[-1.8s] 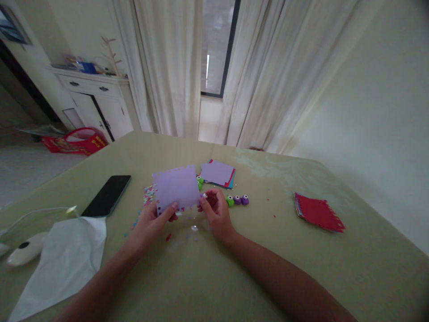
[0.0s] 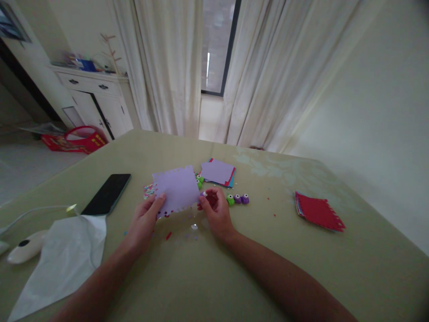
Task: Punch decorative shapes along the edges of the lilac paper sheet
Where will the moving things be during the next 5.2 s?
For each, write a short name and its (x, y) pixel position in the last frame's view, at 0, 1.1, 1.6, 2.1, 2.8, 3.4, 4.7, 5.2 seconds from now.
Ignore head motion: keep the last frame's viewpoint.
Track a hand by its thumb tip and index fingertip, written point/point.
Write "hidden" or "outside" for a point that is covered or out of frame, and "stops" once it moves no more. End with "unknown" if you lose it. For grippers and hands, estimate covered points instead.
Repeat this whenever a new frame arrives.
lilac paper sheet with punched edges: (176, 189) (177, 185) (173, 186) (166, 187) (170, 190) (177, 189) (182, 193) (183, 190)
purple craft punch: (202, 195) (202, 198) (199, 200) (197, 199) (195, 206) (193, 209) (191, 212) (189, 214)
left hand: (169, 193)/(167, 207) (176, 200)/(172, 210) (178, 203)/(176, 212) (175, 199)/(175, 210) (182, 205)/(178, 216) (185, 206)/(181, 218) (185, 205)/(178, 222) (186, 205)/(179, 224)
right hand: (201, 198)/(205, 195) (197, 202)/(203, 198) (195, 204)/(202, 201) (196, 203)/(203, 200) (187, 217)/(191, 204) (186, 216)/(194, 214) (187, 216)/(195, 222) (184, 215)/(189, 224)

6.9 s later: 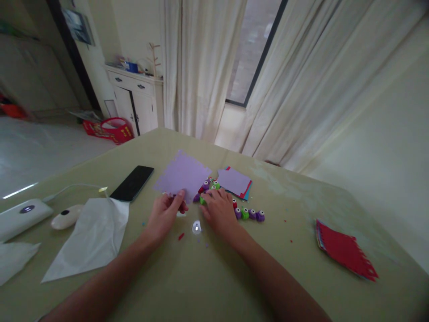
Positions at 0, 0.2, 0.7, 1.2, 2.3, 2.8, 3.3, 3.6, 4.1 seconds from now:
lilac paper sheet with punched edges: (182, 175) (181, 175) (181, 179) (181, 184) (189, 192) (188, 189) (189, 190) (189, 189) (178, 184)
green craft punch: (202, 199) (203, 206) (203, 199) (204, 199) (199, 201) (198, 203) stops
left hand: (186, 191)/(186, 208) (186, 192)/(186, 209) (191, 198)/(188, 211) (191, 202)/(188, 214) (193, 199)/(190, 210) (193, 199)/(186, 220) (194, 199)/(183, 227) (194, 200)/(184, 228) (186, 192)/(182, 219)
right hand: (201, 206)/(200, 196) (208, 207)/(203, 203) (196, 204)/(198, 194) (195, 206)/(200, 195) (195, 205)/(198, 206) (192, 206)/(199, 215) (191, 205)/(199, 214) (190, 208)/(195, 215) (197, 199)/(197, 204)

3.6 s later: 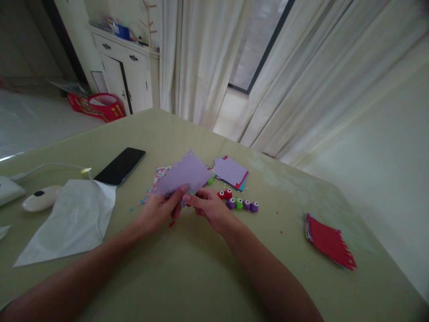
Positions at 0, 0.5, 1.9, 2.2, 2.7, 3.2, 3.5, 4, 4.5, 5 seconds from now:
lilac paper sheet with punched edges: (183, 176) (170, 169) (172, 167) (170, 168) (170, 170) (171, 173) (171, 173) (179, 176) (182, 179) (183, 185)
green craft punch: (190, 195) (193, 195) (202, 202) stops
purple craft punch: hidden (197, 178) (200, 184) (205, 180) (204, 183) (210, 186) (214, 188) (206, 187) (205, 191) (204, 187)
left hand: (188, 187)/(175, 216) (179, 179)/(174, 206) (186, 187)/(184, 200) (185, 186)/(182, 199) (186, 187)/(181, 201) (181, 181)/(183, 186) (181, 181)/(182, 185) (185, 186)/(185, 197) (192, 190)/(188, 201) (194, 198)/(191, 204)
right hand: (183, 196)/(188, 202) (191, 186)/(191, 192) (199, 192)/(193, 179) (208, 174)/(208, 170) (206, 174)/(200, 178) (207, 172)/(210, 186) (219, 166)/(209, 193) (205, 176)/(206, 194) (200, 180)/(208, 197) (204, 176)/(209, 193)

